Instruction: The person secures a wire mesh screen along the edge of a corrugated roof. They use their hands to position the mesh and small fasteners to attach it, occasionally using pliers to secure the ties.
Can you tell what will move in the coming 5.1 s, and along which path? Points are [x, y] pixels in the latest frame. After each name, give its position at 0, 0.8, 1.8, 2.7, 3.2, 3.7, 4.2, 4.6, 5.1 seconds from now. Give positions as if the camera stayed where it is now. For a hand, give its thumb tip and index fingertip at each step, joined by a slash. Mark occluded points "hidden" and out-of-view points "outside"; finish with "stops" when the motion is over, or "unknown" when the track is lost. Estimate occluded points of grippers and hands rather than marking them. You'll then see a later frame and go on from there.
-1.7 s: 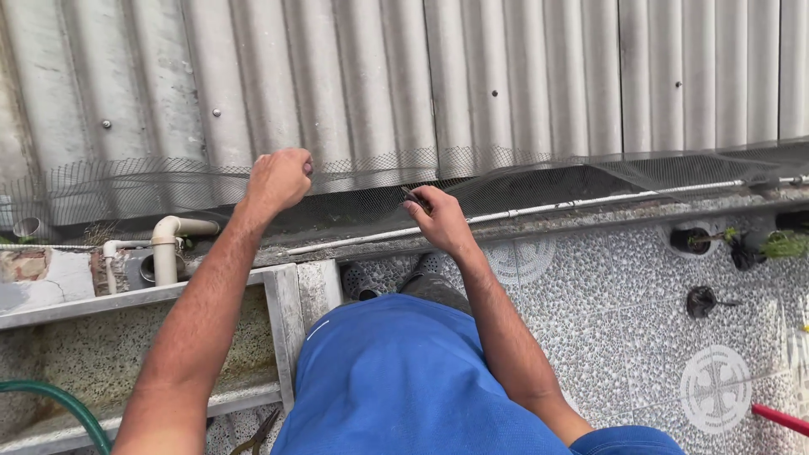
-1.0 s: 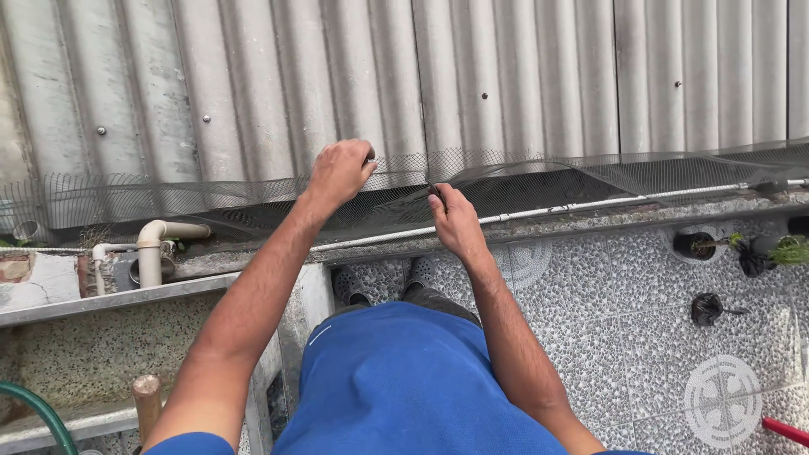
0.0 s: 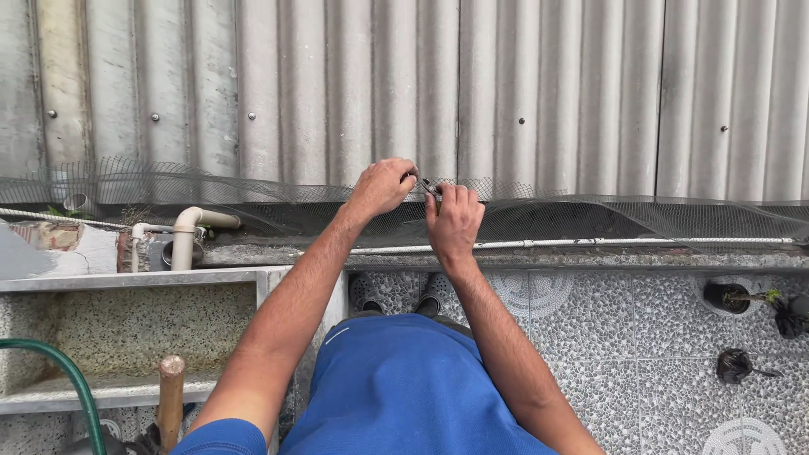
small metal cutting pliers: [431, 188] [427, 181] [439, 180] [430, 174] [430, 158] [436, 170] [431, 166] stops
long gray wire mesh strip: [412, 212] [389, 206] [393, 211] [395, 211] [397, 211] [412, 210] [426, 200] stops
right hand: [426, 195]/[440, 189] [422, 187]/[435, 186] [431, 186]/[450, 185] [421, 186]/[448, 185] [423, 157]/[454, 174] [435, 171]/[448, 169] [432, 166]/[443, 169] [428, 162]/[443, 168] [430, 155]/[446, 162]

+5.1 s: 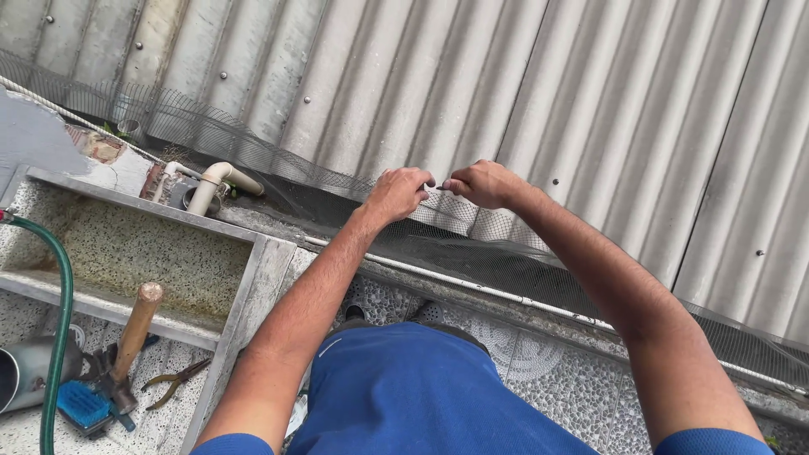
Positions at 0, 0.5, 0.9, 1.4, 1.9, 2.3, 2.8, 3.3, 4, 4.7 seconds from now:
small metal cutting pliers: [444, 187] [432, 187] [432, 188] [432, 185] [430, 183] [429, 184] [432, 184] [431, 180] stops
left hand: [429, 193]/[431, 187] [421, 190]/[421, 191] [422, 190]/[422, 191] [422, 189]/[423, 189] [419, 187]/[423, 185] [420, 187]/[423, 186] [420, 187]/[423, 187] [416, 185]/[421, 183] [413, 184]/[418, 184] [410, 186]/[421, 181]
right hand: [443, 181]/[457, 192] [436, 186]/[447, 189] [433, 185]/[447, 192] [432, 180]/[451, 195] [432, 183]/[444, 185] [430, 182]/[446, 188] [431, 180]/[447, 191] [430, 177]/[446, 185] stops

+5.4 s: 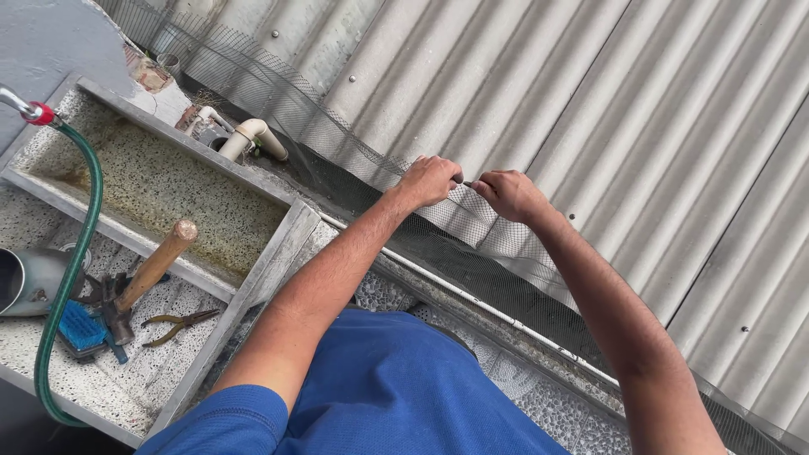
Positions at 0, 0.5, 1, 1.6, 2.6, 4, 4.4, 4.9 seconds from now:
small metal cutting pliers: [471, 185] [469, 186] [478, 177] [427, 186] [398, 207] [383, 233] [341, 246] [326, 140]
long gray wire mesh strip: [451, 215] [449, 215] [447, 215] [412, 215] [406, 194] [386, 201] stops
left hand: [455, 183]/[460, 183] [456, 182]/[459, 184] [452, 181]/[461, 176] [410, 196]/[412, 185] [364, 162]/[366, 147] [304, 202]/[309, 193] [265, 275]/[272, 268] [288, 181]/[288, 163]
right hand: [472, 184]/[486, 193] [469, 184]/[483, 197] [478, 174]/[489, 189] [428, 193]/[418, 189] [392, 214]/[390, 213] [378, 239]/[378, 244] [334, 254]/[336, 256] [310, 162]/[325, 148]

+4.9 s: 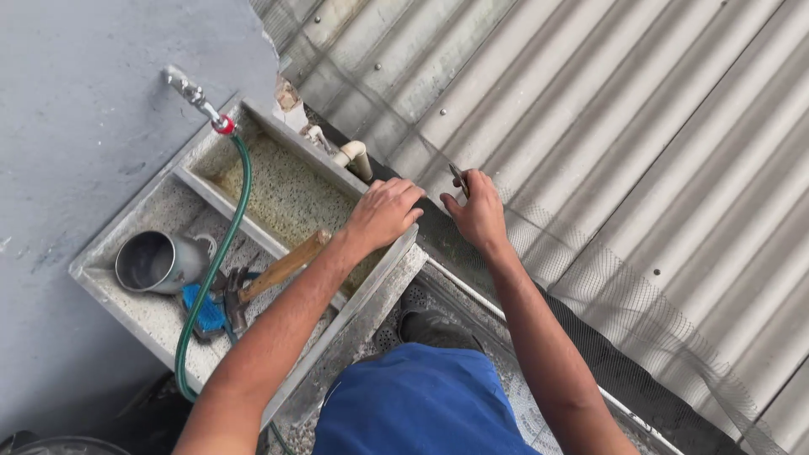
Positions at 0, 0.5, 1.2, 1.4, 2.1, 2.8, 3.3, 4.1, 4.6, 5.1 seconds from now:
small metal cutting pliers: [460, 179] [445, 146] [451, 132] [467, 126] [445, 133] [402, 97] [410, 92] [410, 91] [400, 89] [395, 101]
long gray wire mesh strip: [516, 240] [486, 209] [475, 191] [463, 175] [454, 167] [441, 163] [431, 151] [423, 142] stops
left hand: [422, 213]/[422, 197] [425, 161]/[423, 150] [439, 143]/[421, 142] [422, 128]/[418, 117] [392, 115]/[381, 113] [395, 116]/[378, 115] [372, 91]/[371, 78] [338, 78]/[339, 66] [382, 102]/[380, 87] [388, 93]/[387, 97]
right hand: [442, 197]/[458, 186] [432, 183]/[445, 165] [443, 159]/[446, 148] [449, 156]/[453, 145] [443, 159]/[442, 142] [401, 116]/[394, 108] [408, 111]/[399, 99] [410, 109]/[398, 100] [401, 88]/[399, 107] [400, 99]/[399, 116]

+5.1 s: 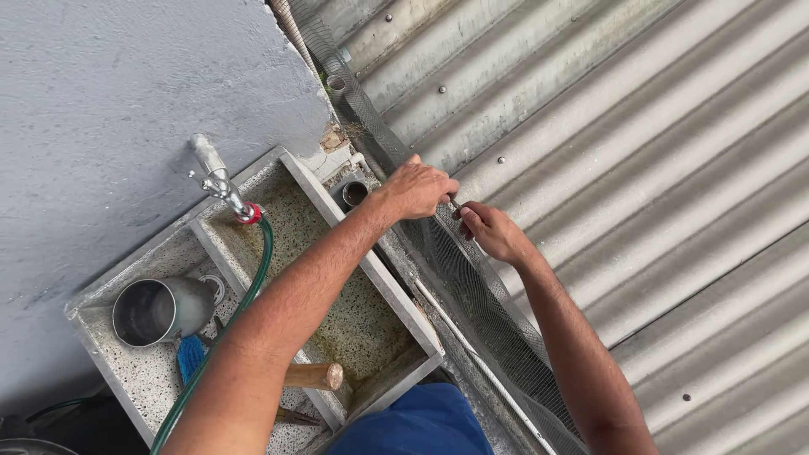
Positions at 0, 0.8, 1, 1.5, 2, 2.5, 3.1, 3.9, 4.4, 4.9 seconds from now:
small metal cutting pliers: [456, 206] [473, 207] [467, 209] [462, 207] [459, 208] [458, 206] [462, 209] [462, 207] [464, 206] [470, 208]
right hand: [463, 210]/[456, 222] [474, 201]/[473, 227] [469, 207]/[470, 221] [465, 211]/[466, 210] [461, 212]/[462, 211] [461, 211]/[467, 216] [465, 212]/[475, 224] [465, 211]/[480, 229] [464, 206]/[474, 231] [468, 206]/[474, 227]

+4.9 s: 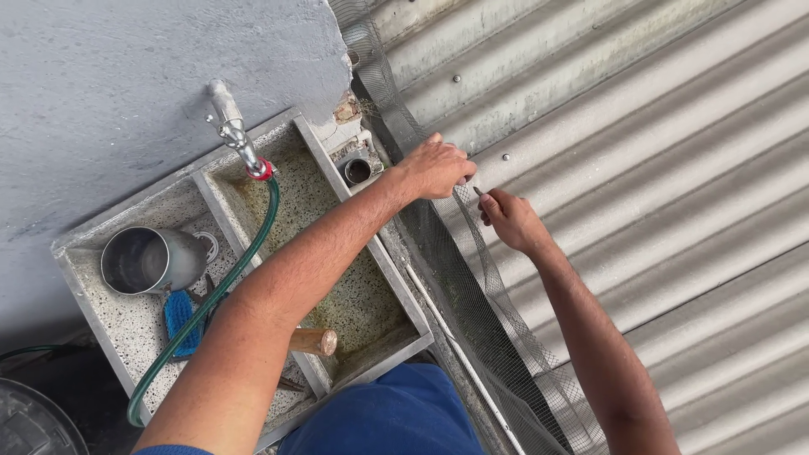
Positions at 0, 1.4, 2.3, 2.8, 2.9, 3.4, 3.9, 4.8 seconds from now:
small metal cutting pliers: [480, 195] [438, 124] [449, 121] [453, 119] [454, 118] [455, 118] [448, 124] [456, 119]
long gray wire mesh strip: [483, 268] [461, 235] [463, 221] stops
left hand: [463, 181]/[463, 182] [393, 93]/[397, 81] [398, 78]/[394, 79] [388, 68]/[385, 62] [389, 63]/[386, 62] [394, 59]/[394, 53] [372, 43]/[381, 47] [370, 10]/[373, 19]
right hand: [480, 192]/[481, 214] [428, 139]/[426, 134] [439, 136]/[435, 131] [443, 134]/[440, 130] [444, 133]/[441, 129] [444, 133]/[442, 128] [438, 138]/[435, 133] [445, 133]/[444, 126]

